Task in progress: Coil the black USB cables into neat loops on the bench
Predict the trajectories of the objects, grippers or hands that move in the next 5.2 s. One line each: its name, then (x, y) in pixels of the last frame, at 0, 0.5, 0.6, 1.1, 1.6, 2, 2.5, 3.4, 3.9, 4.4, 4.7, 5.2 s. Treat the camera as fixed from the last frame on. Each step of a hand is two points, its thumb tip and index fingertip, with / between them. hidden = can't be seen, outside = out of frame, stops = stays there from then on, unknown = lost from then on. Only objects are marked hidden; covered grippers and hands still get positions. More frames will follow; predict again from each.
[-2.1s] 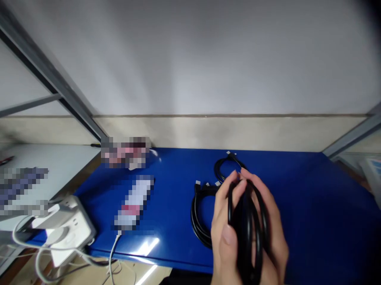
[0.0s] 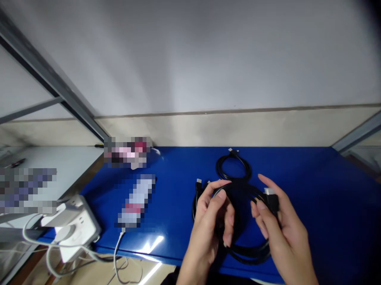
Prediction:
black coiled USB cable: (244, 222) (225, 203) (225, 202) (239, 215) (228, 207) (236, 207) (233, 206) (235, 207) (236, 206) (235, 205) (234, 207) (231, 207)
left hand: (224, 187)/(229, 187) (196, 182)/(198, 210) (198, 182)/(200, 209) (212, 179)/(222, 186) (200, 180)/(207, 177) (211, 180)/(220, 181) (218, 182)/(220, 192) (215, 185)/(209, 207) (218, 185)/(218, 192) (217, 184)/(219, 189) (218, 183)/(218, 191) (215, 185)/(216, 197)

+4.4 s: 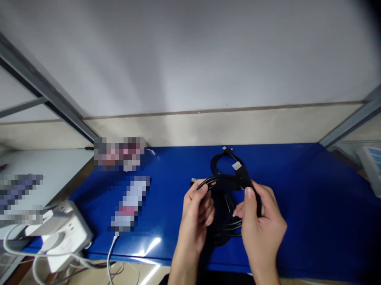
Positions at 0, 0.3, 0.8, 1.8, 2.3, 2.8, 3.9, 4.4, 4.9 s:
black coiled USB cable: (228, 203) (227, 205) (225, 206) (224, 206) (230, 209) (220, 208) (226, 214) (219, 208) (222, 205)
left hand: (211, 183)/(212, 188) (211, 182)/(212, 190) (208, 184)/(210, 196) (215, 182)/(207, 183) (213, 184)/(214, 182) (196, 177)/(201, 175) (203, 178)/(209, 179) (200, 177)/(203, 177) (205, 178)/(210, 178)
right hand: (248, 190)/(244, 183) (248, 190)/(243, 184) (247, 187)/(239, 185) (254, 184)/(242, 176) (250, 185)/(236, 179) (242, 186)/(233, 179) (243, 188)/(238, 199) (222, 192)/(229, 180) (229, 189)/(233, 181)

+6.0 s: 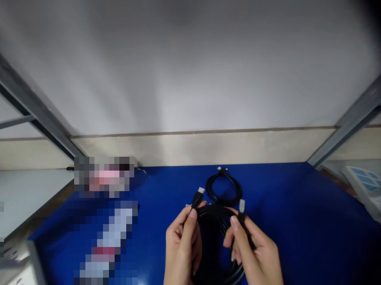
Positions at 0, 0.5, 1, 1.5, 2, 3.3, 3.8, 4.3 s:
black coiled USB cable: (218, 239) (214, 232) (225, 231) (227, 237) (222, 231) (228, 232) (211, 223) (227, 179)
left hand: (197, 206)/(202, 208) (190, 202)/(193, 199) (206, 202)/(203, 200) (204, 205)/(204, 203) (196, 205)/(197, 201) (200, 207)/(201, 216) (188, 204)/(188, 202) (211, 174)/(212, 168)
right hand: (231, 217)/(224, 225) (224, 213)/(222, 206) (239, 212)/(238, 201) (243, 215)/(240, 205) (248, 220)/(243, 206) (247, 218)/(243, 209) (230, 216)/(227, 204) (241, 177)/(239, 171)

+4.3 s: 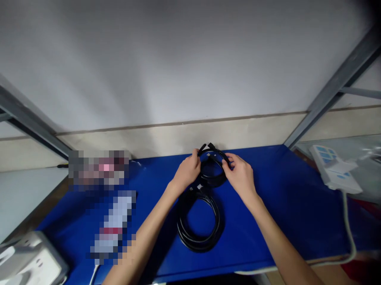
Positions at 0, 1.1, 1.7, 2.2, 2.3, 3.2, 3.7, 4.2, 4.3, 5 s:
black coiled USB cable: (199, 221) (200, 221) (197, 220) (201, 201) (203, 203) (224, 212) (219, 209) (198, 199) (200, 200) (195, 199)
left hand: (200, 161)/(201, 156) (184, 207)/(181, 209) (178, 208)/(180, 203) (172, 189)/(181, 193) (177, 188)/(184, 205) (209, 199)/(207, 213) (205, 198)/(206, 210) (173, 191)/(179, 204) (173, 191)/(179, 204) (165, 197)/(174, 212)
right hand: (225, 161)/(224, 156) (213, 206)/(218, 201) (214, 212)/(216, 205) (220, 187)/(221, 202) (221, 188)/(222, 208) (250, 207)/(247, 214) (244, 203)/(243, 213) (222, 197)/(226, 204) (223, 199)/(226, 205) (221, 193)/(222, 196)

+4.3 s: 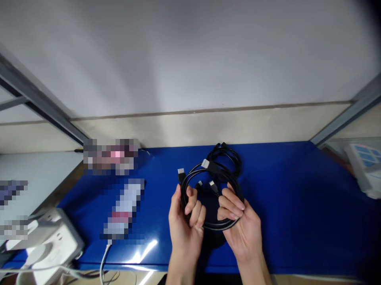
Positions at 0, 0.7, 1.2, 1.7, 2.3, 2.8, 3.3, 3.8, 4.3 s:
black coiled USB cable: (211, 196) (206, 195) (195, 187) (185, 194) (213, 199) (198, 196) (209, 195) (203, 196) (226, 206)
left hand: (181, 184)/(187, 198) (172, 190)/(181, 206) (167, 190)/(185, 194) (182, 190)/(187, 191) (212, 196)/(213, 186) (186, 199)/(204, 180) (207, 201)/(216, 185) (180, 197)/(194, 219) (205, 205)/(216, 209)
right hand: (237, 197)/(240, 204) (234, 191)/(234, 192) (229, 191)/(229, 184) (205, 218)/(206, 207) (228, 213)/(226, 231) (201, 229)/(194, 236) (209, 217)/(207, 203) (219, 212)/(214, 201) (243, 210)/(233, 202)

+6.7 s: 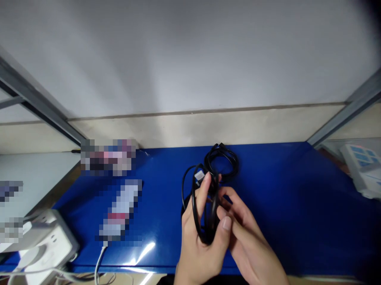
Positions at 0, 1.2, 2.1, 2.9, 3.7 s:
black coiled USB cable: (203, 203) (208, 197) (215, 206) (194, 195) (225, 193)
left hand: (223, 215)/(205, 178) (187, 191)/(180, 187) (192, 194)/(188, 184) (198, 207)/(202, 189) (212, 199)/(194, 183)
right hand: (223, 209)/(219, 198) (225, 215)/(216, 224) (264, 203)/(266, 182) (214, 209)/(205, 190) (239, 203)/(237, 183)

